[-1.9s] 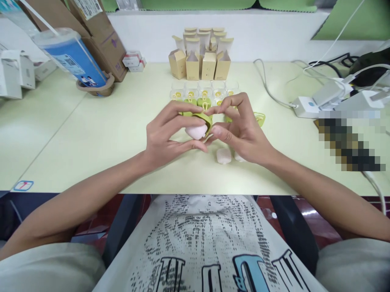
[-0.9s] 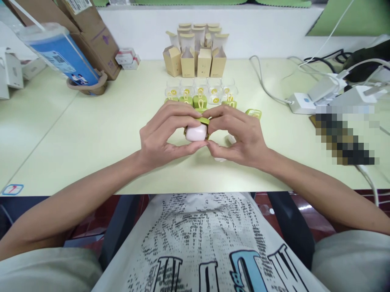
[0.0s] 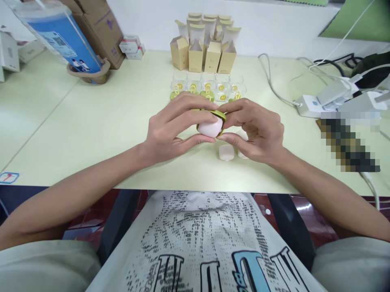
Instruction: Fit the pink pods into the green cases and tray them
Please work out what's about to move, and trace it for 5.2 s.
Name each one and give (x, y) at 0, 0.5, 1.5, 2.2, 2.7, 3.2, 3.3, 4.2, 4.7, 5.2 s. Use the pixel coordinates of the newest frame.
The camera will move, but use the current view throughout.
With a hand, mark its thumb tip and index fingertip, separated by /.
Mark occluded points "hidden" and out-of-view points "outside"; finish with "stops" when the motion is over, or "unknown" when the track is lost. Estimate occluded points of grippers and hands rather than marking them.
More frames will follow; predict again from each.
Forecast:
pale pink pod: (210, 128) (210, 124) (227, 93) (232, 91) hidden hidden hidden hidden hidden hidden
green case with loop: (218, 116) (218, 116) (238, 97) (243, 91) (225, 90) (222, 98) (221, 98) (221, 98) (222, 97) (222, 100)
left hand: (216, 146)/(213, 126) (218, 139)/(213, 119) (210, 135)/(213, 95) (188, 108)/(192, 101) (166, 97)/(159, 81) (171, 100)/(167, 88) (171, 100)/(167, 88) (175, 99)/(168, 90) (174, 98)/(167, 90) (190, 109)/(190, 99)
right hand: (216, 141)/(217, 132) (215, 138)/(219, 129) (225, 115)/(238, 87) (234, 110)/(239, 80) (224, 99)/(218, 89) (222, 104)/(216, 96) (221, 104)/(215, 96) (220, 103)/(214, 97) (220, 102)/(214, 95) (235, 82)/(239, 85)

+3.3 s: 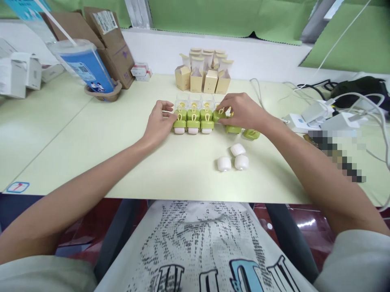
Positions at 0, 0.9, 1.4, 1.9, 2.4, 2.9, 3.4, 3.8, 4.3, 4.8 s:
pale pink pod: (224, 164) (224, 164) (224, 164) (224, 164) (224, 164) (224, 164) (224, 164) (217, 164) (211, 137) (212, 141)
green case with loop: (251, 133) (251, 133) (251, 133) (251, 133) (251, 133) (251, 133) (251, 133) (251, 133) (256, 108) (226, 135)
left hand: (175, 116)/(171, 106) (178, 115)/(172, 108) (177, 115)/(172, 108) (192, 126)/(192, 118) (215, 179)/(230, 165) (214, 177)/(228, 164) (214, 177)/(229, 164) (217, 172)/(219, 164) (210, 147)/(218, 131) (211, 151)/(218, 133)
right hand: (219, 120)/(213, 113) (218, 119)/(213, 115) (218, 119)/(212, 113) (230, 104)/(234, 106) (226, 118)/(224, 115) (218, 111)/(217, 114) (218, 110)/(214, 107) (245, 118)/(250, 116) (258, 107)/(251, 99) (229, 135)/(216, 126)

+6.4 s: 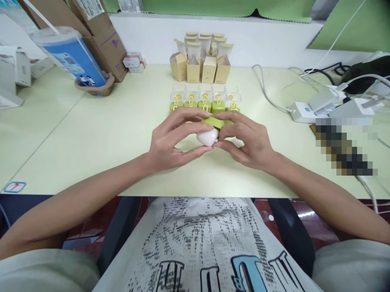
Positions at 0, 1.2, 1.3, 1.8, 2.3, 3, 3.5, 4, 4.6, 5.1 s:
pale pink pod: (208, 136) (210, 137) (211, 136) (209, 134) (217, 115) (224, 111) (218, 124) stops
green case with loop: (213, 124) (218, 125) (219, 125) (217, 124) (227, 116) (231, 107) (221, 117) stops
green case with loop: (233, 120) (233, 120) (233, 120) (233, 120) (233, 120) (233, 120) (233, 120) (233, 120) (233, 120) (248, 126)
green case with loop: (233, 109) (233, 109) (233, 109) (233, 109) (233, 109) (233, 109) (233, 109) (233, 109) (233, 109) (242, 119)
left hand: (214, 147)/(214, 128) (216, 143)/(209, 133) (216, 145)/(211, 133) (213, 153)/(214, 127) (211, 138)/(211, 124) (182, 112)/(184, 113) (182, 118)/(183, 114) (183, 119)/(183, 115) (184, 112)/(179, 110) (196, 128)/(199, 126)
right hand: (212, 145)/(213, 145) (212, 151)/(219, 143) (214, 149)/(220, 143) (219, 145)/(217, 139) (216, 130)/(221, 104) (229, 115)/(228, 93) (221, 123)/(215, 115) (220, 120)/(211, 110) (232, 114)/(228, 105) (238, 126)/(234, 117)

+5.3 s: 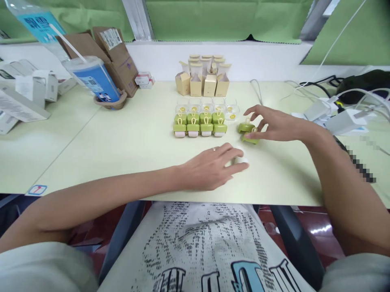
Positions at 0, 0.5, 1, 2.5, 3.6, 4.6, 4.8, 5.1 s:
pale pink pod: (239, 162) (236, 155) (217, 137) (215, 137) (215, 137) (223, 120) (234, 108) (232, 118)
green case with loop: (250, 137) (260, 110) (240, 128) (218, 127) (218, 129) (230, 123) (241, 108) (236, 114)
left hand: (232, 172)/(245, 164) (229, 159)/(238, 152) (220, 146)/(218, 131) (214, 145)/(226, 127) (218, 145)/(222, 132) (216, 147)/(219, 122) (207, 143)/(217, 132) (206, 140)/(214, 139)
right hand: (244, 137)/(243, 118) (262, 98)/(246, 107) (232, 130)/(222, 125) (217, 149)/(221, 142) (221, 149)/(225, 143) (220, 133)/(229, 112) (231, 119)/(238, 100) (235, 122)/(237, 103)

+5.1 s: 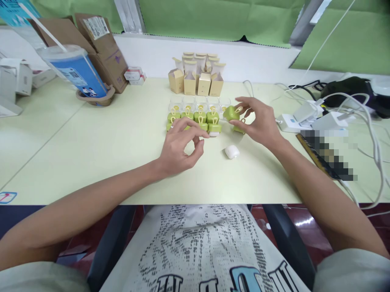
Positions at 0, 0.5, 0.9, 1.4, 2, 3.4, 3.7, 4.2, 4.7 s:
pale pink pod: (232, 152) (232, 152) (232, 152) (225, 145) (216, 137) (216, 138) (215, 138) (212, 138) (213, 142)
green case with loop: (239, 128) (239, 128) (239, 127) (239, 127) (230, 120) (224, 134) (222, 129) (218, 127) (219, 132)
left hand: (200, 139)/(210, 139) (201, 143)/(210, 145) (202, 144)/(210, 147) (228, 177)/(246, 160) (218, 145)/(221, 133) (217, 164)/(210, 130) (217, 155)/(221, 131) (217, 150)/(220, 130) (220, 153)/(216, 135)
right hand: (230, 121)/(231, 103) (227, 124)/(222, 116) (227, 124)/(220, 112) (235, 127)/(238, 120) (238, 109)/(226, 115) (214, 158)/(205, 129) (219, 148)/(217, 120) (216, 149)/(217, 139) (216, 152)/(219, 145)

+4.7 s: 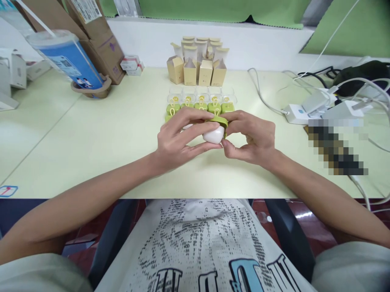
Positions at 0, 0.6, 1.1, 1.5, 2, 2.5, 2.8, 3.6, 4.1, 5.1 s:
green case with loop: (219, 122) (219, 122) (220, 120) (222, 123) (223, 123) (223, 121) (223, 124) stops
left hand: (221, 146)/(217, 126) (221, 143)/(218, 127) (218, 139)/(218, 125) (220, 140)/(221, 125) (220, 141)/(221, 123) (220, 143)/(224, 121) (220, 144)/(221, 121) (220, 145)/(223, 130) (218, 147)/(223, 125) (214, 148)/(222, 118)
right hand: (217, 145)/(220, 138) (220, 144)/(220, 138) (218, 146)/(222, 133) (216, 148)/(223, 134) (223, 143)/(224, 132) (218, 146)/(225, 129) (220, 144)/(226, 129) (215, 158)/(223, 139) (216, 150)/(224, 136) (219, 146)/(218, 115)

